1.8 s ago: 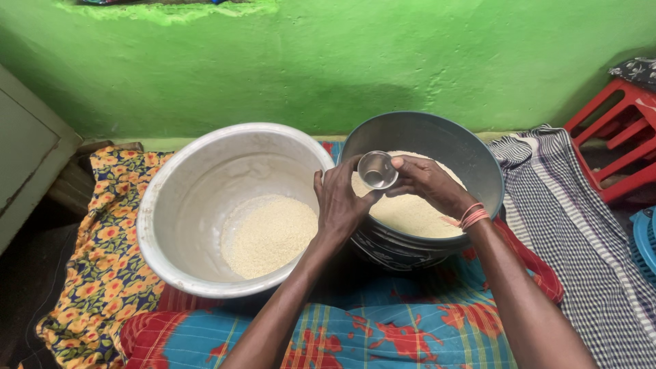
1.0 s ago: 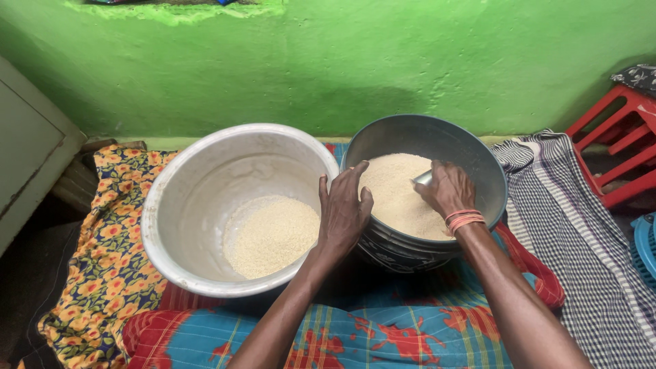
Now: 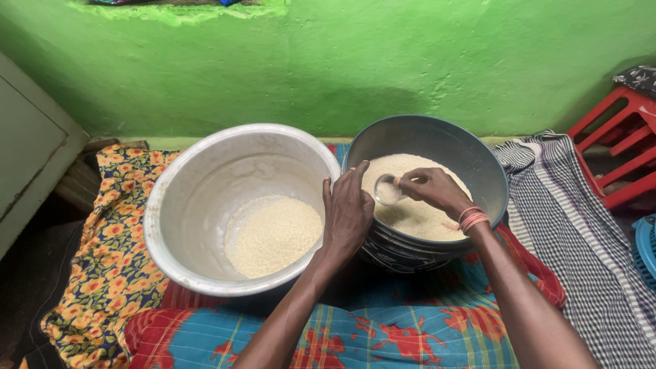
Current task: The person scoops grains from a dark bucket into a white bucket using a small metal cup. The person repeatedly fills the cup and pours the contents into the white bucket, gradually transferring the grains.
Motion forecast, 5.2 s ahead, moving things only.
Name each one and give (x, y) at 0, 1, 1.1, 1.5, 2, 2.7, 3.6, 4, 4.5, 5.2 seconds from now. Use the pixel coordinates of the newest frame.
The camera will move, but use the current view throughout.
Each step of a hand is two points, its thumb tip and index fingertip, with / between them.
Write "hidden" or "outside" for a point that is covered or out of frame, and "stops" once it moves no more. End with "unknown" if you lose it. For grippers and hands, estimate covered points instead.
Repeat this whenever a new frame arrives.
small metal cup: (388, 189) (355, 166) (322, 160) (255, 174) (241, 182) (227, 175) (310, 163) (387, 167) (409, 175) (391, 209)
left hand: (362, 198)/(363, 163) (359, 191)/(342, 155) (326, 188)/(309, 152) (253, 199)/(247, 158) (228, 201)/(236, 165) (211, 192)/(223, 155) (313, 186)/(298, 147) (393, 192)/(371, 155) (367, 196)/(360, 160) (361, 191)/(360, 166)
right hand: (399, 184)/(404, 184) (398, 179)/(401, 181) (401, 185)/(410, 179) (409, 184)/(416, 178) (409, 183)/(417, 177) (410, 183)/(418, 177) (406, 163)/(409, 151) (412, 154)/(387, 164) (409, 175)/(428, 163) (384, 214)/(393, 206)

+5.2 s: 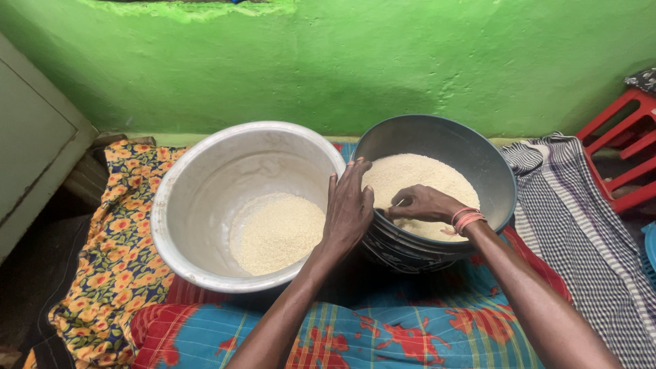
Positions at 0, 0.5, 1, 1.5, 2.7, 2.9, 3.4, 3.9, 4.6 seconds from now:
small metal cup: (396, 209) (387, 183) (388, 176) (334, 165) (254, 188) (251, 188) (252, 184) (253, 179) (386, 167)
left hand: (366, 190)/(366, 165) (365, 191)/(366, 164) (397, 203)/(380, 164) (343, 189)/(326, 153) (246, 204)/(252, 172) (246, 203)/(251, 171) (241, 200)/(250, 166) (233, 193)/(250, 163) (392, 190)/(372, 155)
right hand: (388, 214)/(397, 206) (405, 174)/(394, 182) (409, 163)/(388, 172) (403, 170)/(393, 180) (415, 188)/(419, 185) (414, 188)/(419, 186) (414, 187)/(420, 186) (414, 187)/(420, 185) (418, 156)/(394, 171)

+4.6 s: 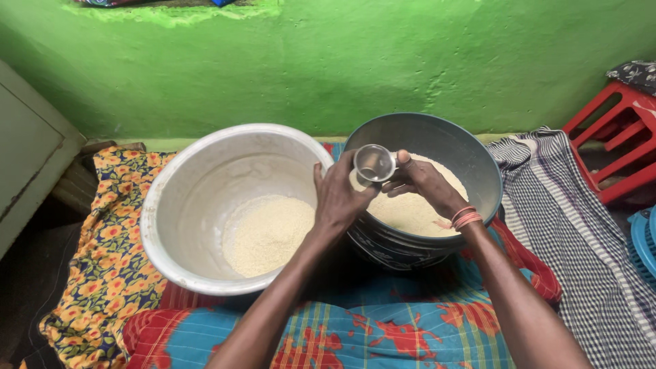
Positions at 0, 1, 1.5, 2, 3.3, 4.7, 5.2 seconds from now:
small metal cup: (373, 165) (431, 171) (409, 204) (387, 171) (246, 189) (297, 160) (382, 164)
left hand: (380, 187)/(359, 154) (367, 191)/(357, 152) (363, 193)/(358, 154) (375, 196)/(363, 158) (247, 212)/(239, 175) (308, 181)/(283, 143) (391, 187)/(366, 152)
right hand: (403, 153)/(382, 168) (424, 180)/(441, 155) (405, 206)/(414, 193) (406, 161)/(391, 166) (402, 191)/(409, 183) (395, 172)/(395, 170) (406, 153)/(385, 163)

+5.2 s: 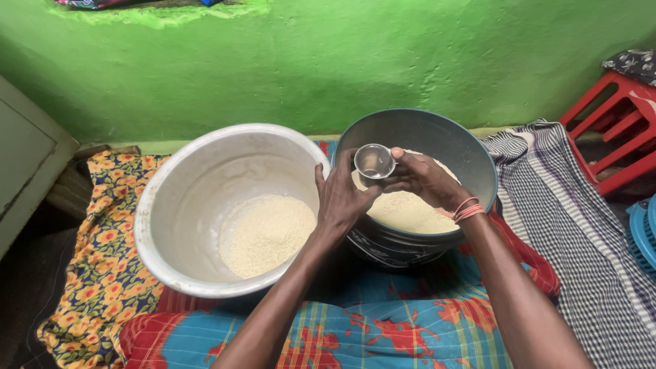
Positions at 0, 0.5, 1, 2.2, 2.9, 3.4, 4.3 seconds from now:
small metal cup: (374, 163) (407, 175) (434, 187) (380, 176) (319, 160) (259, 172) (235, 174)
left hand: (383, 186)/(357, 151) (366, 195)/(352, 151) (365, 197)/(352, 154) (386, 203)/(365, 164) (330, 182)/(308, 150) (259, 193)/(250, 156) (222, 188)/(228, 156)
right hand: (397, 151)/(377, 162) (401, 177)/(420, 164) (438, 182)/(443, 174) (396, 165)/(383, 173) (396, 166)/(402, 169) stops

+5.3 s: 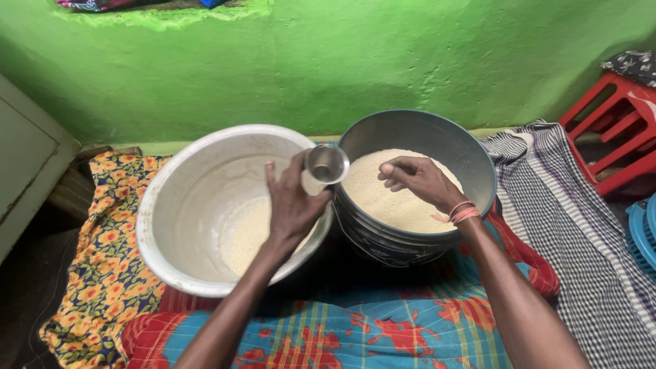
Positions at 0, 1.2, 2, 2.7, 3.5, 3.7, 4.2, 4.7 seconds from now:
small metal cup: (325, 165) (422, 203) (386, 204) (377, 178) (291, 162) (259, 172) (246, 188) (248, 189)
left hand: (333, 190)/(310, 149) (361, 196)/(352, 156) (354, 200)/(353, 157) (386, 202)/(362, 161) (306, 182)/(283, 149) (273, 191)/(251, 160) (252, 206)/(237, 170) (246, 207)/(242, 171)
right hand: (385, 169)/(381, 172) (421, 203)/(433, 196) (394, 189)/(394, 194) (391, 163)/(376, 175) (401, 153)/(392, 164) (397, 158)/(400, 163) (393, 168)/(403, 161) (392, 168)/(404, 159)

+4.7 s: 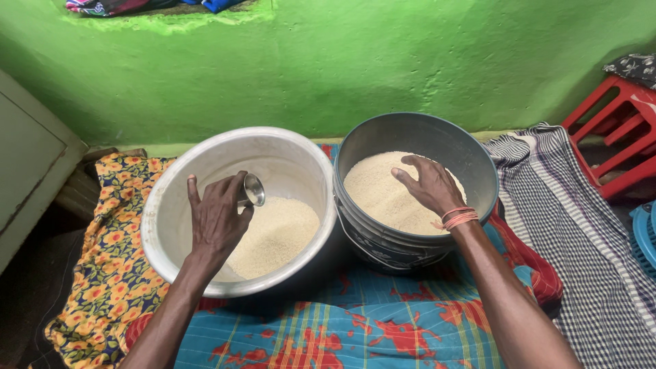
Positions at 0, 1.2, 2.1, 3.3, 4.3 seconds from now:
small metal cup: (249, 191) (235, 180) (362, 165) (430, 170) (368, 173)
left hand: (247, 209)/(243, 173) (217, 192)/(241, 164) (372, 185)/(348, 144) (347, 191)/(333, 151) (313, 189)/(296, 153)
right hand: (394, 171)/(405, 161) (394, 171)/(405, 163) (397, 157)/(379, 160) (424, 177)/(439, 158) (383, 161)/(377, 168)

